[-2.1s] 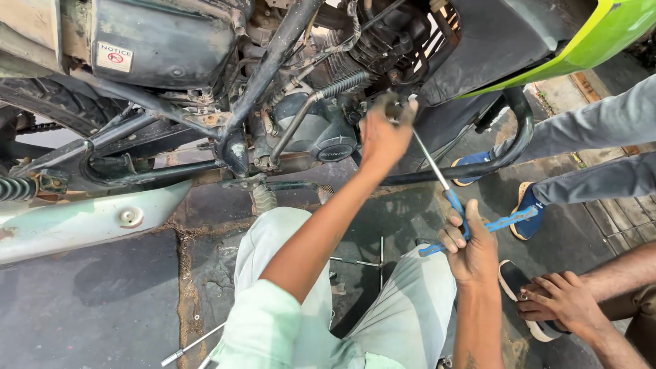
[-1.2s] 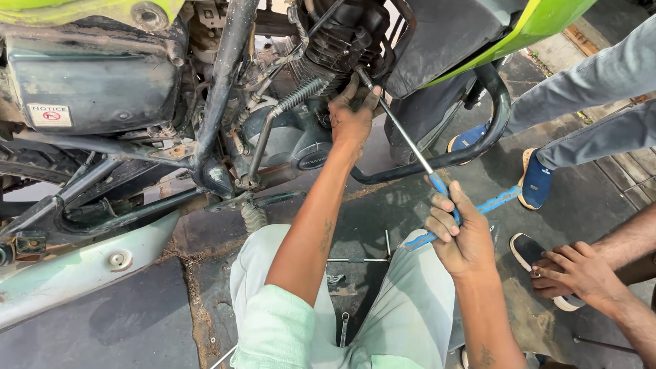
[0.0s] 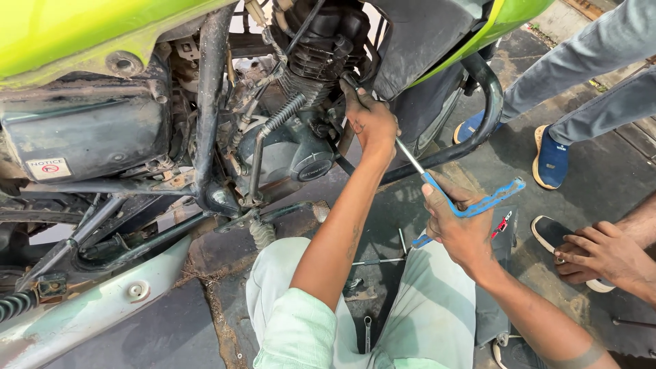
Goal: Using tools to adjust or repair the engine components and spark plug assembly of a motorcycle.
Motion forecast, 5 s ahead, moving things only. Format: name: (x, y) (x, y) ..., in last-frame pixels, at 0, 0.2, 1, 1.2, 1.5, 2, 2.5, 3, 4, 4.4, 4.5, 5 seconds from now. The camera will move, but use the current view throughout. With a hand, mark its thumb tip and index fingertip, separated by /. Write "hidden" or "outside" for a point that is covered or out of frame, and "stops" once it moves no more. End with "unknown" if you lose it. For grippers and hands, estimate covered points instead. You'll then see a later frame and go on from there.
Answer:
T-handle socket wrench with blue grip: (422, 172) (421, 172) (424, 166) (423, 170) (420, 169) (418, 172) (420, 173) (401, 166) (412, 175) stops
left hand: (363, 89)/(339, 84) (363, 89)/(346, 83) (519, 157)/(479, 126) (573, 209)/(531, 180) (575, 214)/(508, 208) (574, 219)/(492, 218) (484, 241)/(442, 238) (380, 113)/(386, 120) (367, 99)/(346, 89) stops
right hand: (427, 189)/(421, 173) (426, 190)/(421, 174) (428, 188)/(418, 171) (427, 192)/(413, 173) (424, 198)/(414, 172) (422, 211)/(419, 179) (425, 217)/(422, 185) (436, 205)/(413, 166) (436, 233)/(429, 233) (439, 232)/(461, 218) (439, 230)/(454, 220) (439, 249)/(442, 241)

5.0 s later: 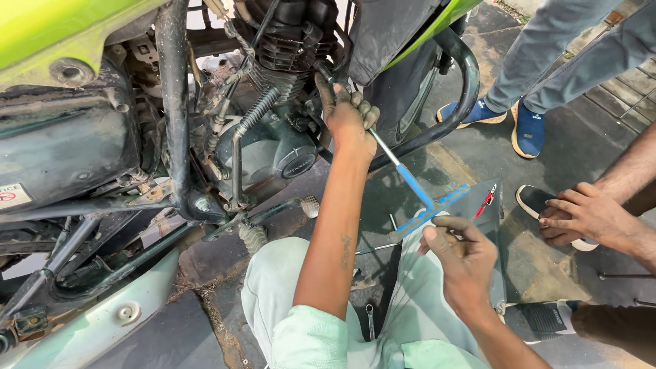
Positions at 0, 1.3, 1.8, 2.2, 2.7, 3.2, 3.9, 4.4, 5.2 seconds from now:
right hand: (432, 231)/(435, 222) (433, 217)/(434, 204) (434, 220)/(450, 206) (432, 238)/(455, 216) (437, 231)/(447, 224) (433, 226)/(442, 207) (432, 234)/(445, 217) (432, 229)/(444, 209) (441, 221)/(433, 210)

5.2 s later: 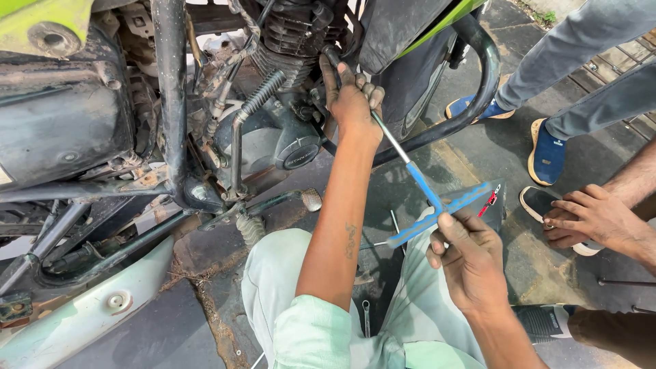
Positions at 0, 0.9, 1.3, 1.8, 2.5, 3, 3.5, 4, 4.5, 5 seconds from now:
right hand: (449, 219)/(439, 206) (438, 219)/(453, 208) (440, 233)/(454, 222) (445, 215)/(447, 216) (440, 217)/(441, 217) (439, 220)/(452, 214) (439, 220)/(474, 201) (433, 225)/(444, 221) (436, 217)/(458, 197) (441, 231)/(450, 213)

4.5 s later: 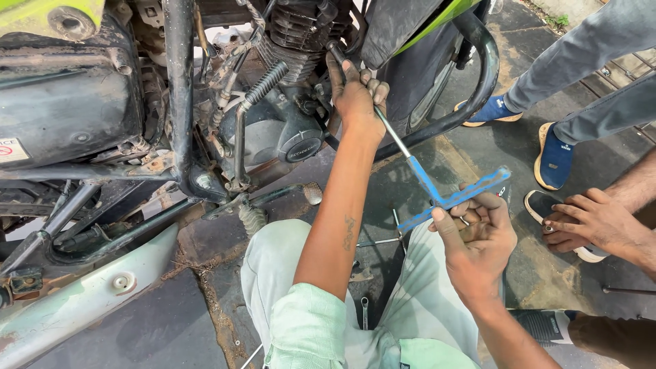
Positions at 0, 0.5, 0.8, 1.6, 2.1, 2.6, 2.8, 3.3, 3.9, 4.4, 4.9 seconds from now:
right hand: (439, 214)/(462, 195) (443, 229)/(453, 211) (434, 220)/(459, 206) (438, 222)/(437, 213) (431, 222)/(461, 202) (434, 219)/(430, 217) (430, 229)/(463, 209) (433, 232)/(445, 217) (439, 213)/(445, 207) (442, 217)/(446, 202) (433, 228)/(464, 208)

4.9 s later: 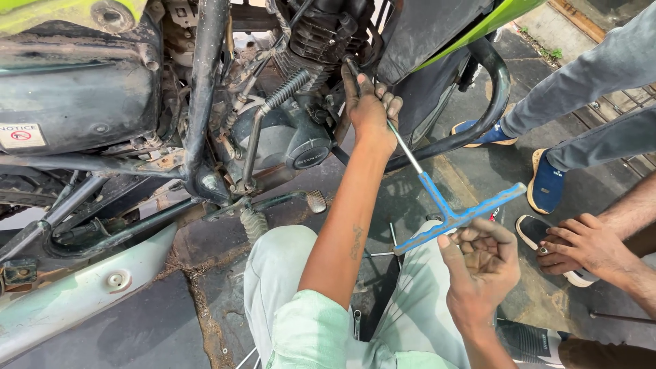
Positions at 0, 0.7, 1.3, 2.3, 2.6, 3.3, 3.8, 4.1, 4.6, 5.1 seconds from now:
right hand: (443, 242)/(474, 225) (448, 228)/(436, 230) (449, 228)/(457, 217) (451, 233)/(472, 224) (463, 227)/(454, 236) (454, 223)/(446, 238) (452, 224)/(464, 225) (462, 227)/(471, 228) (452, 227)/(460, 233) (443, 232)/(464, 217)

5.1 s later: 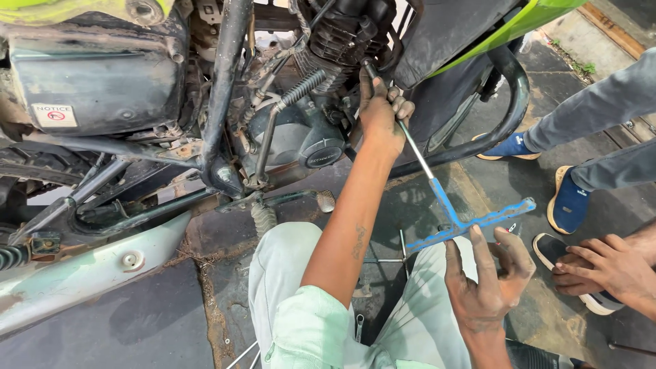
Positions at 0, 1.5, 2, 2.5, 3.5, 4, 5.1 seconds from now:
T-handle socket wrench with blue grip: (432, 178) hidden hidden (481, 156) (456, 179) (456, 181) (449, 183)

